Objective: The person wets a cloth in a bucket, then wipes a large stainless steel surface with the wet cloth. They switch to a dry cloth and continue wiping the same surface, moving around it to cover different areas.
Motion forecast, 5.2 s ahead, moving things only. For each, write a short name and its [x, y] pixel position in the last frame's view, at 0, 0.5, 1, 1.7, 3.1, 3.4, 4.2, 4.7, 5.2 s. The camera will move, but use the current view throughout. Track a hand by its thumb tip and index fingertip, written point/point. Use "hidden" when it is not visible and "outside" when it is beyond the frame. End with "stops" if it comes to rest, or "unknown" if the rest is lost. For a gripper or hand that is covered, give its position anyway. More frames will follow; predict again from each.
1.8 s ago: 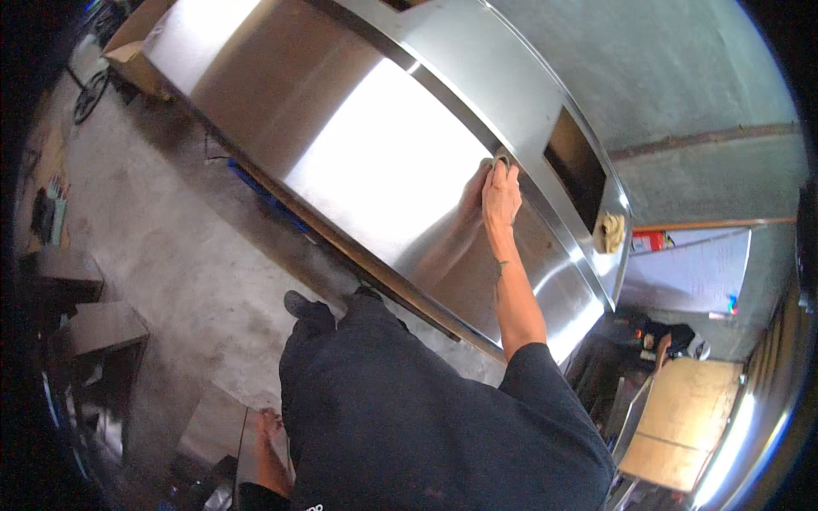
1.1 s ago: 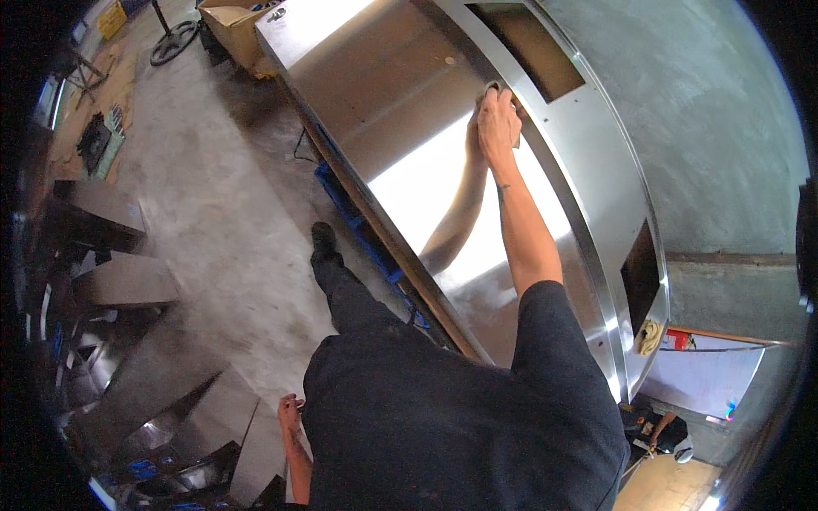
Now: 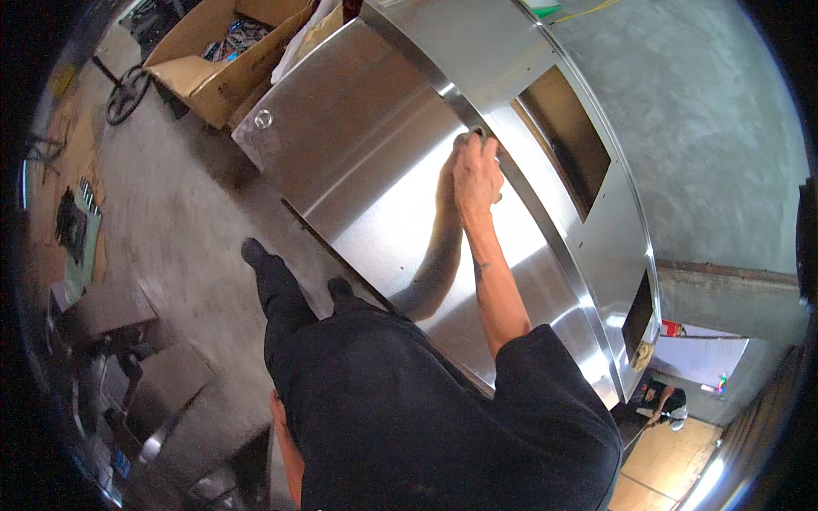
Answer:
grey cloth: [478, 135] [480, 142] [477, 127] [473, 124] [439, 103] [438, 102] [449, 105] [444, 101] [383, 38]
left hand: [276, 384]/[278, 381] [213, 337]/[216, 335] [180, 302]/[184, 303] [181, 302]/[184, 303] [255, 354]/[254, 349] [268, 361]/[266, 357] [277, 349]/[277, 351] [260, 345]/[257, 343] [254, 349]/[255, 345]
right hand: [465, 151]/[473, 141] [465, 143]/[472, 135] [461, 136]/[470, 130] [456, 129]/[463, 121] [437, 121]/[438, 111] [437, 123]/[432, 106] [443, 118]/[448, 108] [436, 113]/[440, 104] [376, 50]/[380, 45]

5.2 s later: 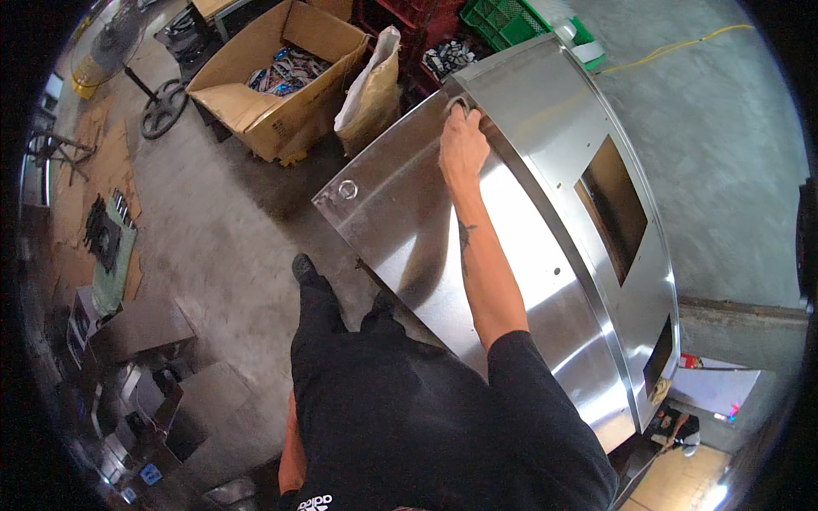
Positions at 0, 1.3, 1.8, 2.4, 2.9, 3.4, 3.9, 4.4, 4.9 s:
grey cloth: [459, 107] [463, 156] [374, 157] [381, 177] [400, 197] [470, 127] [453, 108] [457, 113] [461, 115]
left hand: [306, 381]/[305, 376] [243, 322]/[245, 322] [337, 184]/[336, 146] [383, 121]/[385, 109] [384, 177]/[392, 175] [356, 199]/[370, 187] [272, 260]/[277, 249] [251, 283]/[252, 272] [245, 289]/[245, 280]
right hand: [453, 120]/[456, 113] [461, 131]/[465, 127] [372, 161]/[381, 138] [346, 202]/[364, 172] [397, 192]/[399, 194] [453, 128]/[460, 127] [443, 120]/[451, 122] [444, 124]/[450, 122] [446, 126]/[453, 124]

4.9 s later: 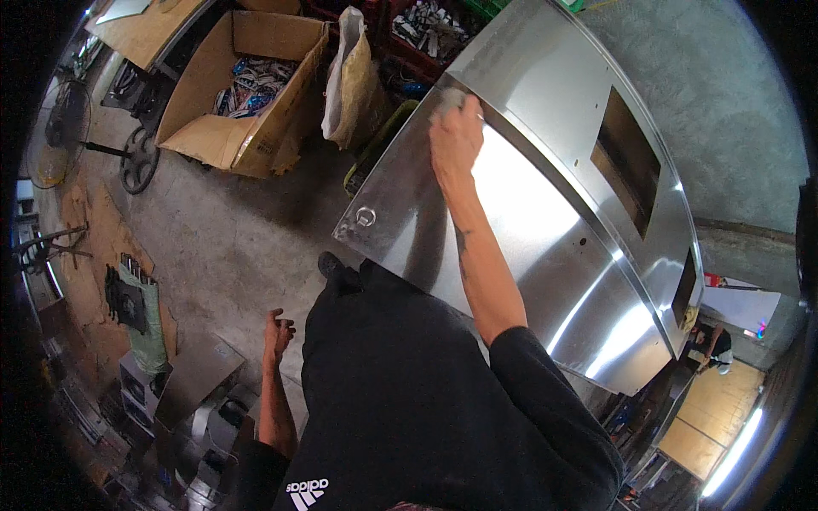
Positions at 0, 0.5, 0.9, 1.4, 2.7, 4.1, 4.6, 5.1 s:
grey cloth: [452, 101] [441, 99] [386, 82] [312, 159] [461, 100] [276, 214] [355, 277] [477, 355]
left hand: [284, 318]/[281, 308] [293, 331]/[290, 323] [275, 295]/[275, 289] [308, 153]/[311, 144] [451, 91]/[451, 85] [290, 216]/[281, 210] [376, 296]/[365, 280] [486, 371]/[481, 358]
right hand: [440, 117]/[446, 113] [434, 113]/[440, 113] [374, 94]/[383, 87] [311, 134]/[316, 146] [543, 94]/[546, 97] [421, 358]/[424, 352] [429, 425]/[427, 417] [415, 448]/[413, 444]

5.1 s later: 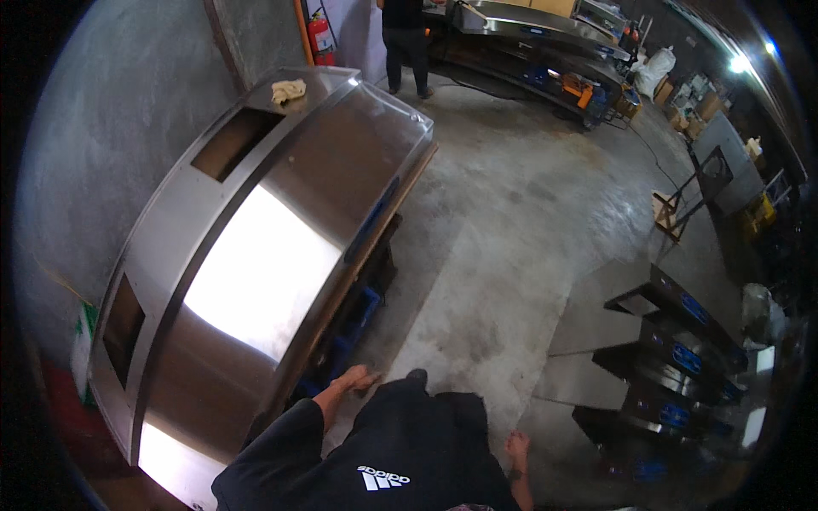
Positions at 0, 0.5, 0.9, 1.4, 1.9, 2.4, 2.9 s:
grey cloth: [367, 383] [437, 203] [332, 83] [314, 63] [314, 63] hidden hidden
left hand: [383, 376]/[374, 375] [431, 189]/[433, 195] [322, 77]/[326, 78] [321, 53]/[309, 60] [399, 96]/[392, 97] [398, 123]/[392, 130] [388, 124]/[383, 129]
right hand: [515, 429]/[511, 429] [534, 321]/[531, 327] [550, 185]/[549, 189] [528, 160]/[528, 167] [450, 102]/[450, 104] [412, 115]/[412, 117] [398, 101]/[402, 104]

